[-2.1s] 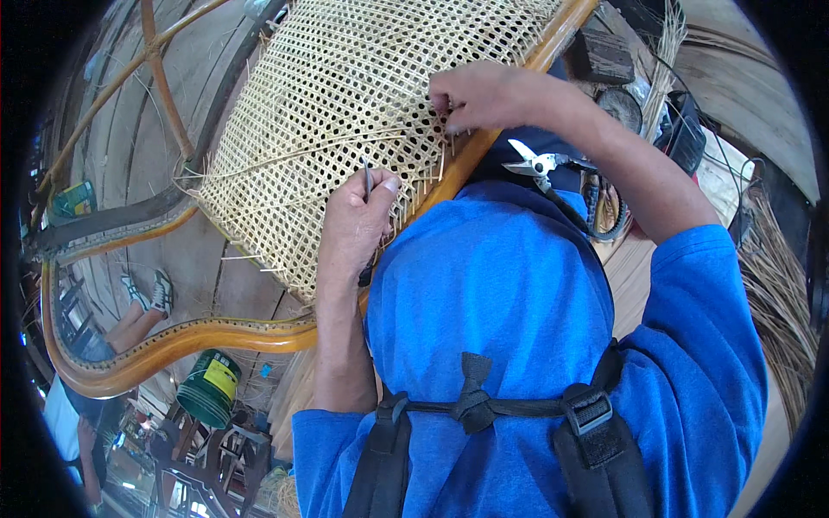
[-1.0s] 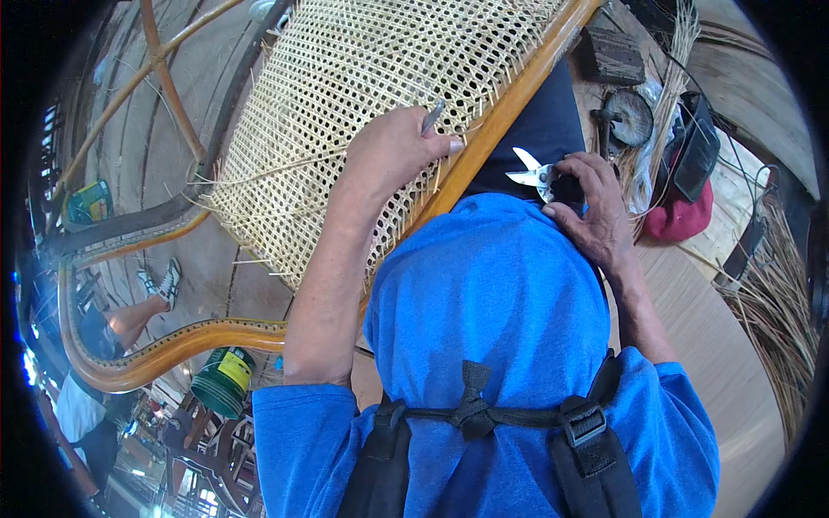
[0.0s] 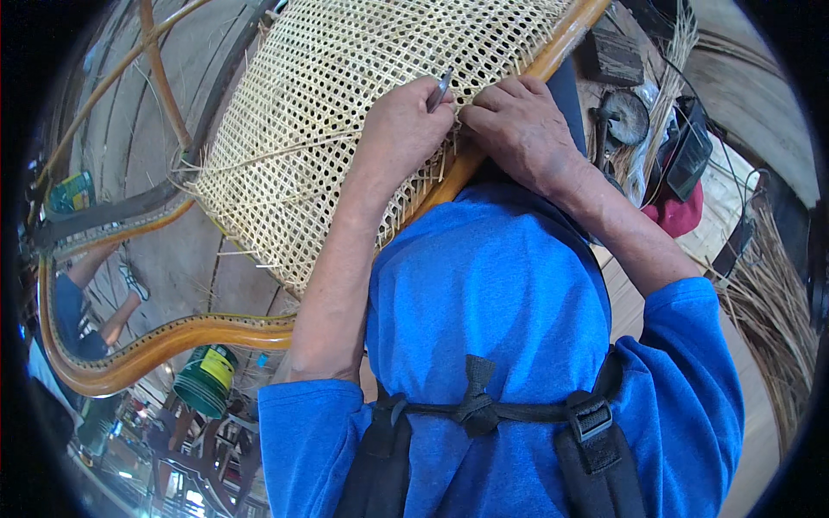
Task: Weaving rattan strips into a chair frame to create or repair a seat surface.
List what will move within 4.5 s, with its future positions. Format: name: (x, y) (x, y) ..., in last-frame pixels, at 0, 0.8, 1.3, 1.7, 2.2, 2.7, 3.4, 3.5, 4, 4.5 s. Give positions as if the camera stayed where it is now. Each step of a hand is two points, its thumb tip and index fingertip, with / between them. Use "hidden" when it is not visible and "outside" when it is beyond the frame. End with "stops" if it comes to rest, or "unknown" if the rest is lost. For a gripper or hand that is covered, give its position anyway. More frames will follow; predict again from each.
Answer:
small knife with dark handle: (435, 97) (451, 117) (451, 97) (454, 101) (462, 94) (374, 127) (400, 119) (400, 115) (392, 111) (392, 112)
long thin rattan strip: (311, 145) (318, 139) (306, 143) (306, 143) (315, 139) (280, 150) (292, 155) (289, 152) (285, 149) (271, 191)
left hand: (446, 109)/(443, 107) (468, 129)/(461, 117) (446, 118)/(434, 130) (440, 117)/(431, 125) (463, 111)/(437, 109) (381, 141)/(364, 134) (393, 130)/(382, 126) (392, 126)/(380, 122) (414, 128)/(379, 141) (406, 131)/(376, 143)
right hand: (482, 131)/(476, 123) (540, 65)/(536, 55) (564, 125)/(564, 118) (562, 135)/(560, 128) (559, 131)/(556, 123) (494, 116)/(491, 105) (483, 123)/(480, 117) (482, 120)/(482, 112) (478, 121)/(477, 115) (480, 111)/(484, 100)

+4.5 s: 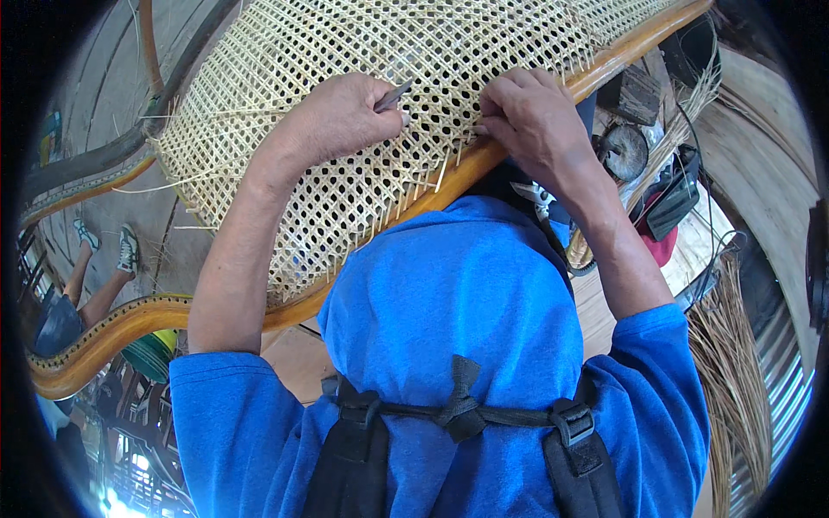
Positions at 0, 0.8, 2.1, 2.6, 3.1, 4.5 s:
small knife with dark handle: (390, 98) (464, 96) (371, 207) (372, 202) stops
long thin rattan strip: (240, 170) (319, 119) (278, 122) (278, 117) (290, 118) (274, 124)
left hand: (401, 122)/(365, 130) (462, 126)/(439, 130) (389, 205)/(373, 220) stops
right hand: (487, 117)/(494, 108) (517, 83)/(516, 73) (487, 131)/(483, 124) (482, 114)/(466, 101) (491, 118)/(476, 107) (484, 121)/(481, 114)

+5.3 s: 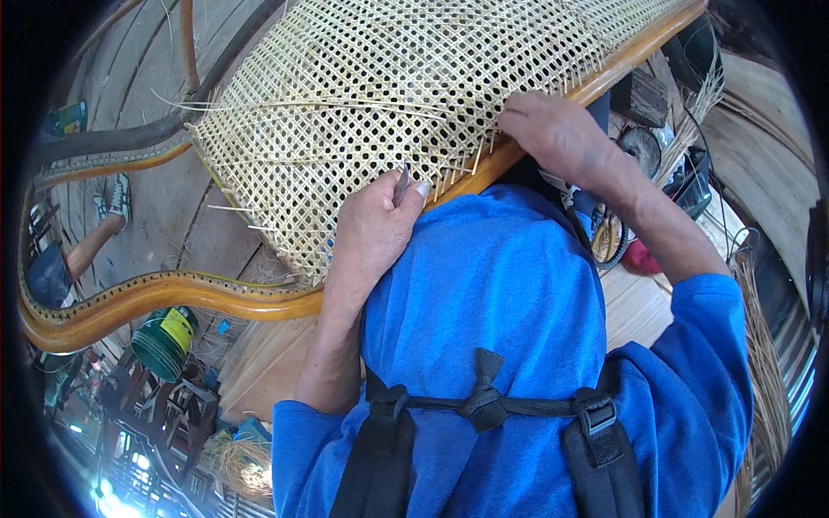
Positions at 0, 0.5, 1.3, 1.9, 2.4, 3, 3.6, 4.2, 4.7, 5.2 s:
small knife with dark handle: (400, 189) (462, 149) (534, 79) (518, 78) (556, 134) (535, 151) (581, 80) (564, 73) (557, 52) (503, 73)
long thin rattan strip: (330, 105) (330, 105) (330, 105) (330, 105) (330, 105) (330, 105) (310, 115) (310, 116) (310, 117) (304, 110)
left hand: (419, 187)/(405, 204) (520, 141)/(516, 115) (477, 124)/(468, 79) (460, 121)/(456, 84) (489, 109)/(491, 51) (496, 118)/(495, 54) (420, 134)/(414, 108) (417, 131)/(409, 111) (425, 123)/(413, 101) (431, 111)/(409, 105)
right hand: (521, 137)/(508, 126) (473, 249)/(460, 184) (511, 118)/(521, 90) (509, 103)/(522, 84) (562, 154)/(569, 147) (538, 172)/(560, 168) (567, 116)/(574, 107) (501, 112)/(513, 79) (532, 68)/(539, 62) (489, 98)/(504, 89)

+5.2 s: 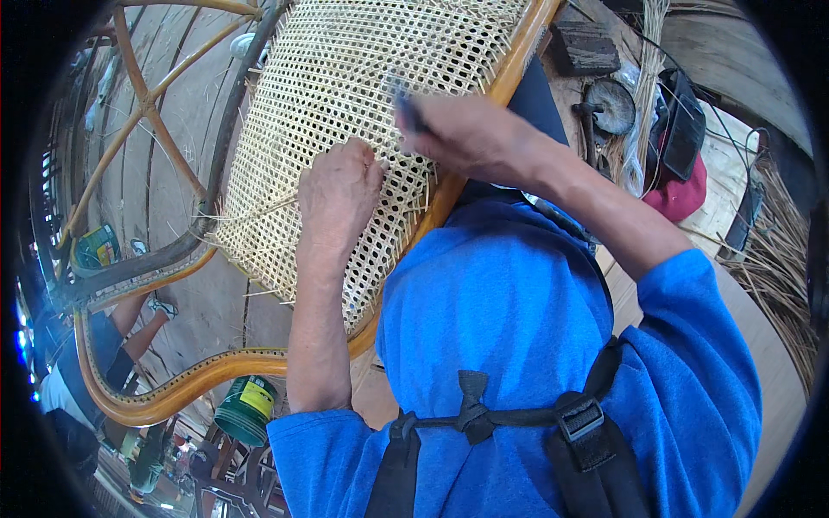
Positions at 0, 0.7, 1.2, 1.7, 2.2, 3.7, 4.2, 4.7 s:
small knife with dark handle: (408, 110) (427, 83) (371, 210) (375, 157) (388, 153) (376, 153) (383, 139) (305, 169)
pruning shears with black handles: (560, 214) (560, 214) (526, 194) (562, 171) (594, 146) (547, 105) (544, 97) (544, 95)
long thin rattan strip: (282, 203) (276, 201) (275, 204) (280, 188) (281, 200) (267, 227) (263, 167) (311, 190)
left hand: (380, 164)/(362, 165) (361, 157)/(353, 148) (355, 183)/(392, 181) (370, 170)/(364, 165) (376, 165)/(368, 165) (371, 166)/(364, 163) (388, 164)/(379, 164) (316, 185)/(310, 190)
right hand: (405, 139)/(417, 123) (420, 112)/(436, 99) (512, 173)/(492, 148) (550, 202)/(562, 145) (589, 140)/(586, 118) (532, 96)/(526, 86) stops

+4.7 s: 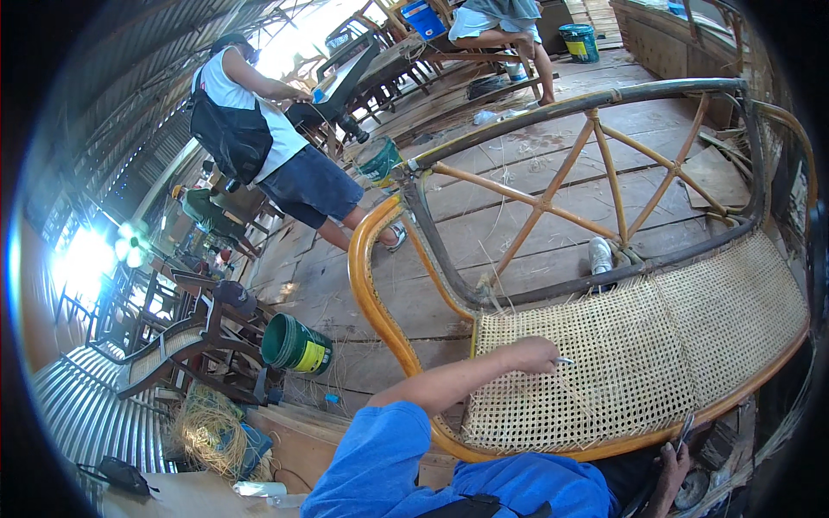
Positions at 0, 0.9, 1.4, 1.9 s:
small knife with dark handle: (560, 361) (502, 323) (477, 306) (472, 307)
pruning shears with black handles: (672, 453) (672, 464) (671, 478) (670, 476)
long thin rattan strip: (551, 373) (534, 362) (530, 365) (530, 368)
left hand: (553, 374)/(547, 371) (472, 319)/(466, 316) (470, 315)/(468, 313) (460, 312)/(461, 309)
right hand: (669, 446)/(671, 442) (673, 449)/(676, 445) (674, 464)/(675, 457) (673, 461)/(675, 456)

